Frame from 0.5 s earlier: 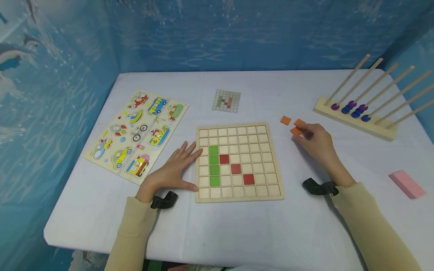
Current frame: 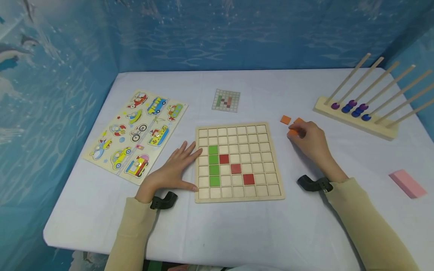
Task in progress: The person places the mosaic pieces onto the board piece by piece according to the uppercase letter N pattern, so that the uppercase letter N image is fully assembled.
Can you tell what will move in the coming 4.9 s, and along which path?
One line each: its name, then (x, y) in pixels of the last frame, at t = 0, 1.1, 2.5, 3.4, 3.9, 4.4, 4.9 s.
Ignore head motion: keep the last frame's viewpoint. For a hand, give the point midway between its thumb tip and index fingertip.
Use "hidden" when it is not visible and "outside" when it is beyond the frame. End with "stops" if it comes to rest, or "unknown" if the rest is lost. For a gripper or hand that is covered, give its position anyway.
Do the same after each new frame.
orange square mosaic tile: (293, 132) (249, 162) (247, 168) stops
orange square mosaic tile: (299, 121) (299, 121) (299, 121) (298, 124) (297, 124) (287, 119) (253, 146)
right hand: (297, 132) (252, 163) (300, 127) (306, 125) (306, 125) (296, 120) (261, 147)

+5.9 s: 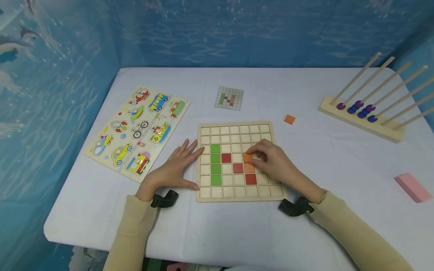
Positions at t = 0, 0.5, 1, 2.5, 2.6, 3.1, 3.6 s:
orange square mosaic tile: (290, 119) (290, 119) (290, 119) (251, 143) (248, 145) stops
right hand: (255, 158) (263, 150) (299, 119) (256, 144) (254, 146) (253, 147) (257, 143)

